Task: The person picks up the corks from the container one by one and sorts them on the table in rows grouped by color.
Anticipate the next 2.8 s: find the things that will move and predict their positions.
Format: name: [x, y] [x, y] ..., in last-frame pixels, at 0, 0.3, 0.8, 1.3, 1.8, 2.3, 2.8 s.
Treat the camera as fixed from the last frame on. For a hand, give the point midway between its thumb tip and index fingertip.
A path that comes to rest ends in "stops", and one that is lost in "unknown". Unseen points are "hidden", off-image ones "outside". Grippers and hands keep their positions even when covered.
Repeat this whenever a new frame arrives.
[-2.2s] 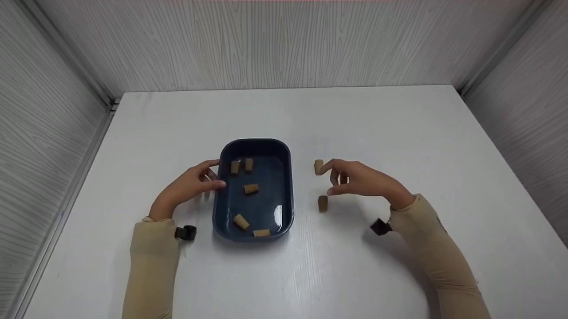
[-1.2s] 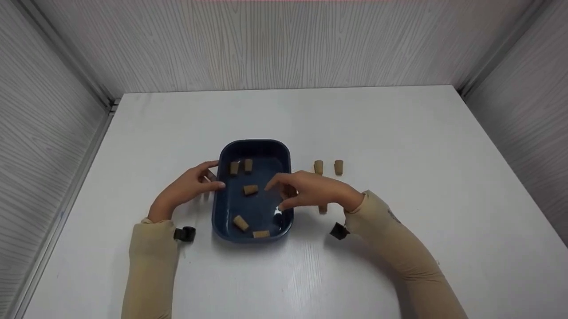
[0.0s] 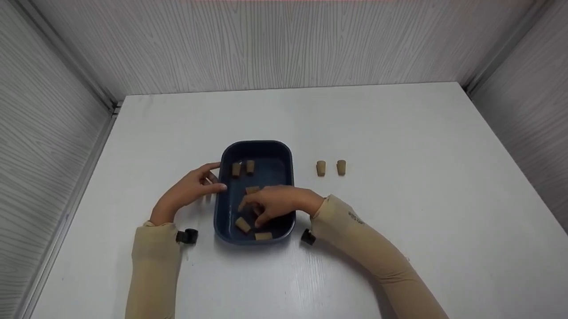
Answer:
light tan cork: [243, 225] [243, 225] [242, 226] [243, 224] [240, 212] [247, 195] [269, 170]
right hand: [244, 214] [242, 216] [239, 218] [240, 218] [236, 207] [244, 191] [265, 167]

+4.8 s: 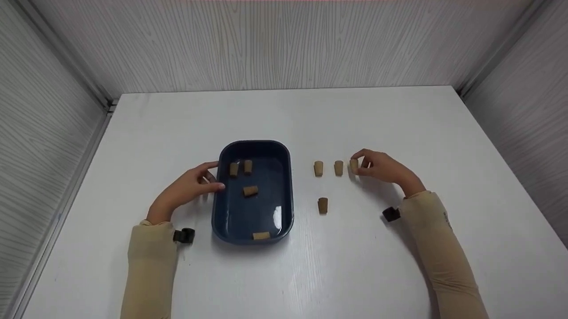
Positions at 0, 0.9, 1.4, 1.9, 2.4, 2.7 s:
right hand: [350, 161] [355, 164] [355, 165] [356, 160] [355, 149] [347, 146]

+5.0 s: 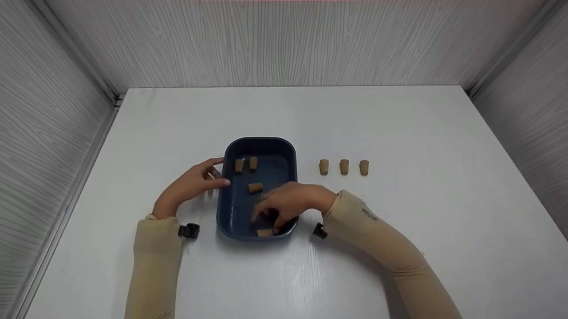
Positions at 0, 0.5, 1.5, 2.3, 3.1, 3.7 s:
light tan cork: [265, 232] [266, 233] [260, 224] [254, 211] [270, 188] [322, 166]
right hand: [260, 222] [263, 224] [257, 217] [250, 206] [268, 185] [318, 164]

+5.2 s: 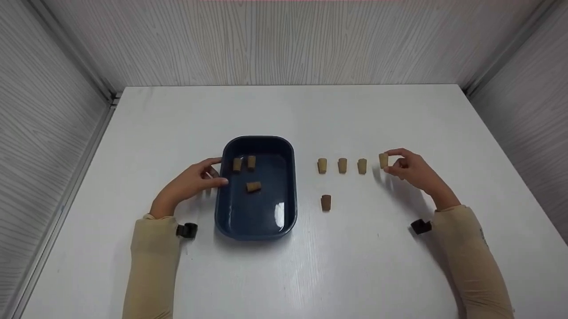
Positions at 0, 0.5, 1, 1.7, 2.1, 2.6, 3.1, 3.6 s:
right hand: [380, 157] [379, 162] [380, 163] [382, 160] [383, 154] [368, 146] [329, 143] [288, 149]

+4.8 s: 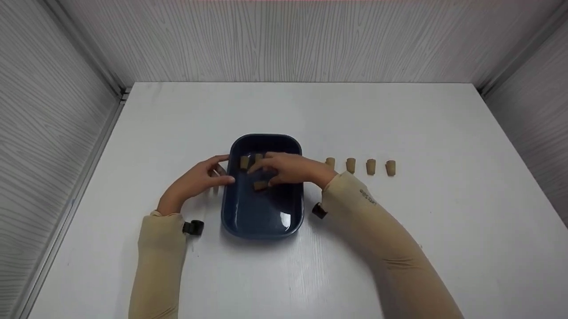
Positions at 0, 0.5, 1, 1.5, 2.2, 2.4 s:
dark brown cork: [260, 185] [260, 185] [263, 184] [260, 183] [264, 174] [268, 173]

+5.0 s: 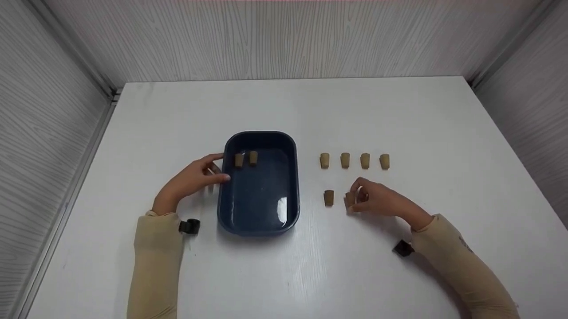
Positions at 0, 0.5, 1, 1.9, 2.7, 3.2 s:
right hand: [347, 198] [347, 194] [348, 196] [354, 188] [336, 143] [307, 131]

